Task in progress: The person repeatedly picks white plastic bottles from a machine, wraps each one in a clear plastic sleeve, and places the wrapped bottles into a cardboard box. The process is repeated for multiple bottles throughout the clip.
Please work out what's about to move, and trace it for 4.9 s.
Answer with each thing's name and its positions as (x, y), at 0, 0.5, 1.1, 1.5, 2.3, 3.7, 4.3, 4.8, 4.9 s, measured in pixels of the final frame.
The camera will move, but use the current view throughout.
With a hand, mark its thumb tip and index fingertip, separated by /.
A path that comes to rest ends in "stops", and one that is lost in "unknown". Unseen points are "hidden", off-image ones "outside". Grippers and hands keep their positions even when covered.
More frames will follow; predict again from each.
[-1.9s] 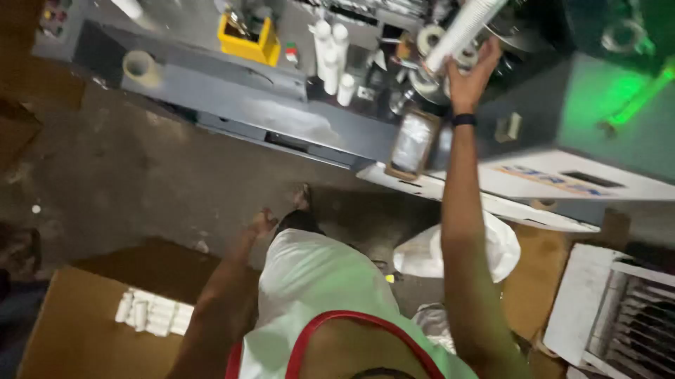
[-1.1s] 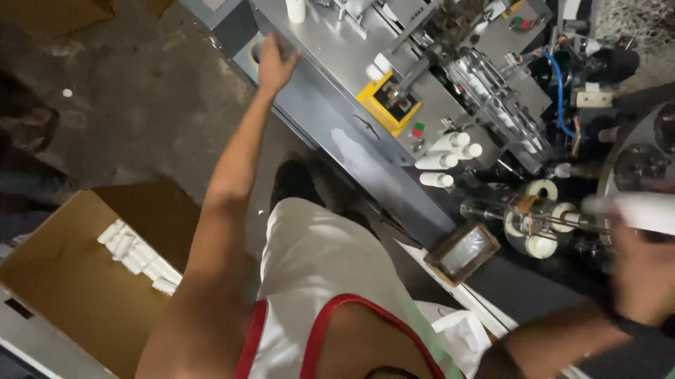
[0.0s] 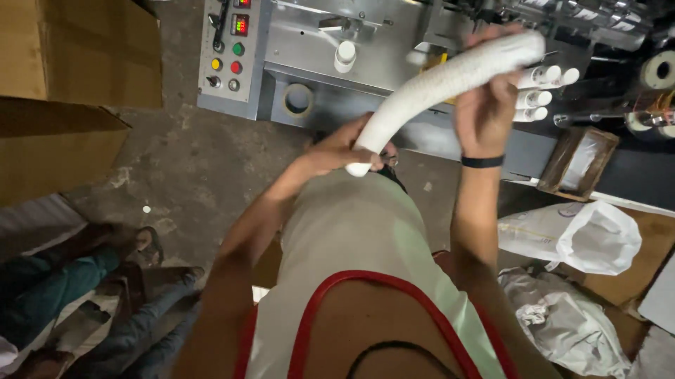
stack of white paper cups: (432, 86) (368, 120) (369, 96) (352, 116) (358, 112) (541, 113) (503, 134) (477, 136) (454, 122)
short stack of white paper cups: hidden (450, 49) (393, 48) (388, 60) (364, 8) stops
short stack of white paper cups: hidden hidden hidden hidden (414, 66) (385, 13) stops
left hand: (373, 151)/(387, 117) (372, 131)/(373, 95) (365, 108)/(362, 78) (350, 121)/(345, 98) (354, 114)/(344, 107) (383, 146)/(378, 142) (396, 147)/(396, 135) (424, 137)/(429, 146) (408, 129)/(414, 129)
right hand: (498, 84)/(507, 30) (422, 59)/(469, 34) (404, 77)/(418, 52) (387, 70)/(399, 52) (398, 78)/(417, 55) (508, 114)/(526, 113) (443, 148)/(454, 121) (448, 140)/(456, 111) (428, 129)/(441, 101)

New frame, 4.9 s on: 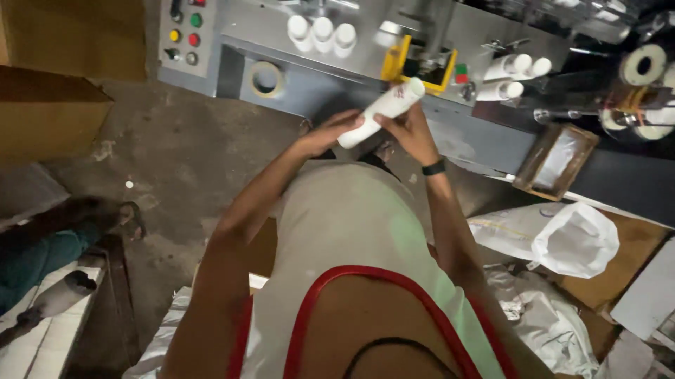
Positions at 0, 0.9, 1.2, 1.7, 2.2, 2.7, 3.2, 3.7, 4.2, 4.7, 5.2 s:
stack of white paper cups: (382, 112) (270, 32) (278, 32) (372, 77) (450, 87) (444, 94) stops
clear plastic sleeve: hidden hidden hidden hidden hidden hidden (489, 114) (508, 112) (413, 106) (324, 93) (314, 101)
left hand: (359, 122)/(371, 122) (318, 76)/(315, 67) (326, 78)/(322, 65) (321, 113)/(316, 92) (305, 116)/(304, 104) (332, 124)/(333, 114) (345, 128)/(344, 119) (385, 128)/(390, 111) (407, 122)/(414, 119) (303, 84)/(307, 81) (298, 86)/(295, 79)
right hand: (377, 121)/(391, 91) (353, 34)/(367, 22) (355, 59)/(366, 40) (374, 102)/(391, 94) (425, 99)/(445, 92) (482, 106)/(494, 101) (509, 112)/(512, 103) (500, 122)/(498, 119) (403, 107)/(426, 86) (356, 118)/(348, 100) (339, 95)/(324, 92)

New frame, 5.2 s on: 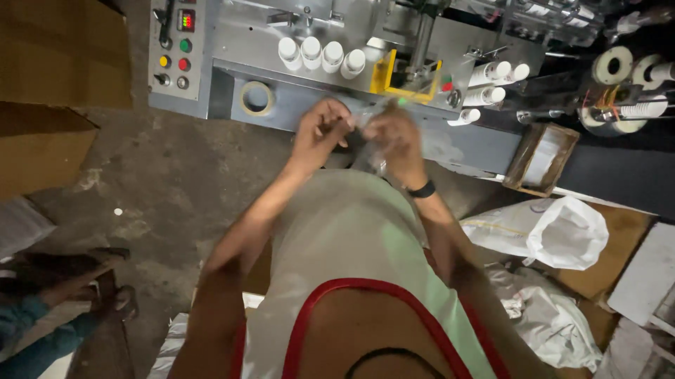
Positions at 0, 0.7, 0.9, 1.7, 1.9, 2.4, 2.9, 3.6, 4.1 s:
short stack of white paper cups: (353, 63) (376, 101) (384, 100) (425, 172) (448, 170) (548, 251) (523, 220) (461, 204) (374, 193)
clear plastic sleeve: (364, 137) (399, 67) (378, 113) (401, 164) (436, 144) (517, 222) (486, 201) (445, 173) (374, 181)
left hand: (349, 123)/(347, 117) (365, 122)/(373, 114) (362, 138)/(368, 129) (341, 139)/(349, 124) (413, 132)/(415, 114) (481, 219)/(493, 208) (481, 190)/(471, 195) (436, 186)/(426, 186) (372, 175)/(373, 172)
right hand: (390, 131)/(374, 128) (393, 114)/(393, 92) (380, 129)/(383, 115) (361, 169)/(356, 157) (474, 146)/(489, 133) (516, 237)/(524, 226) (479, 206)/(492, 191) (442, 185)/(453, 176) (378, 188)/(382, 185)

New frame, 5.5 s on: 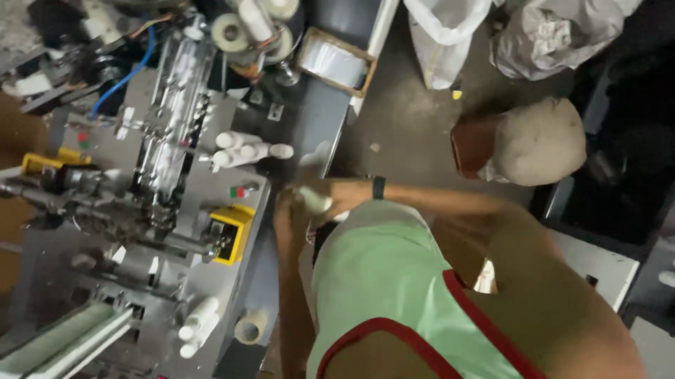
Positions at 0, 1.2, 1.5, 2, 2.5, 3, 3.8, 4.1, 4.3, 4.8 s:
printed stack of white paper cups: hidden (336, 94) (368, 122) (324, 118) (345, 203) (332, 234) (329, 215) (337, 141) (311, 104) hidden
short stack of white paper cups: hidden hidden hidden hidden hidden (332, 288) (306, 301) stops
tall stack of white paper cups: (253, 152) (253, 152) (253, 152) (253, 152) (253, 152) (253, 152) (253, 152) (253, 152) (253, 152) (304, 113)
left hand: (301, 203)/(298, 192) (367, 162)/(323, 168) (343, 153)/(336, 131) (369, 200)/(358, 198) (353, 220)/(350, 200) (329, 242)/(326, 228) (316, 231)/(332, 205) (346, 213)/(343, 203) (350, 201)/(347, 200) (366, 203)/(362, 201)
right hand: (321, 219)/(297, 185) (371, 76)/(352, 56) (376, 143)/(358, 134) (331, 142)/(320, 134) (355, 202)/(325, 192) (315, 209)/(288, 198) (332, 211)/(312, 199) (345, 154)/(331, 140) (310, 113)/(301, 95) (311, 123)/(300, 112)

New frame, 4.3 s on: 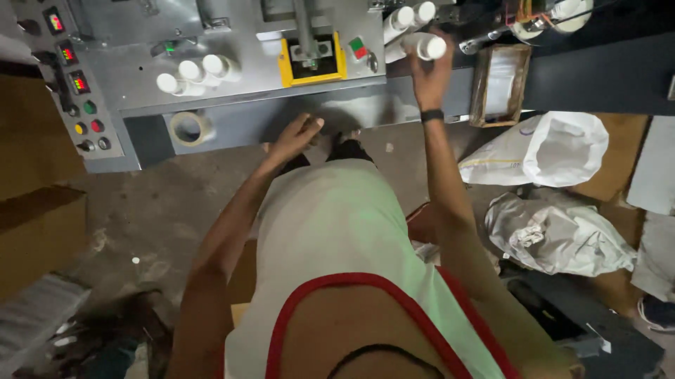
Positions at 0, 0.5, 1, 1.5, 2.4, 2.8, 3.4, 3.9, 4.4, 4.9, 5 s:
tall stack of white paper cups: (399, 51) (397, 50) (464, 155) (351, 126) (240, 120) (267, 138) (275, 128) (284, 127) (314, 125) (295, 125) (297, 122)
short stack of white paper cups: hidden hidden hidden hidden hidden (271, 66) (299, 48) (264, 64) (229, 89) stops
left hand: (320, 123)/(318, 121) (320, 143)/(319, 139) (366, 111)/(391, 130) (355, 113)/(380, 137) (288, 106)/(319, 126) (297, 106)/(323, 131) (274, 107)/(307, 119) (282, 108)/(311, 122) (306, 133)/(322, 132) (299, 116)/(304, 111) (301, 113)/(304, 109)
right hand: (414, 48)/(432, 31) (382, 63)/(391, 48) (475, 131)/(499, 106) (423, 65)/(424, 29) (309, 73)/(314, 21) (354, 37)/outside (321, 52)/(335, 21) (317, 46)/(325, 20) (341, 93)/(327, 84) (335, 68)/(356, 41) (337, 63)/(354, 37)

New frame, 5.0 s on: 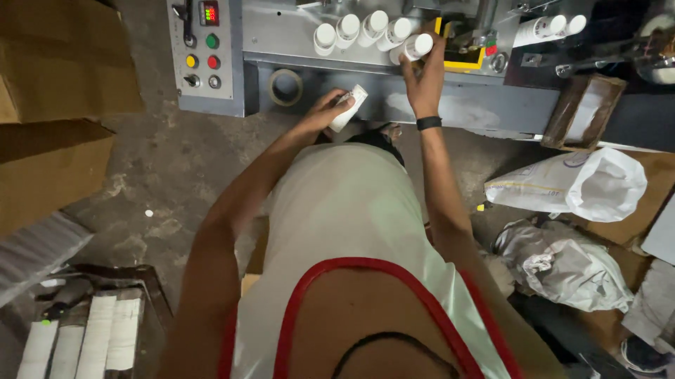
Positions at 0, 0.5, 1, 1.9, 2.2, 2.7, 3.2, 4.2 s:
tall stack of white paper cups: (348, 108) (369, 104) (374, 116) (445, 125) (466, 90) (462, 119) stops
short stack of white paper cups: (412, 48) (405, 52) (396, 69) (339, 89) stops
clear plastic sleeve: hidden hidden hidden hidden hidden (537, 144) (551, 150) (387, 146)
left hand: (352, 100)/(352, 97) (374, 97)/(374, 94) (378, 107)/(374, 101) (402, 158)/(402, 125) (387, 171)/(392, 157) (421, 176)/(424, 163) (482, 165)/(487, 149) (385, 155)/(377, 152)
right hand: (402, 56)/(427, 32) (422, 60)/(449, 38) (392, 75)/(407, 51) (422, 128)/(422, 122) (446, 87)/(457, 83) (524, 161)/(535, 155) (520, 154)/(520, 154) (390, 160)/(396, 154)

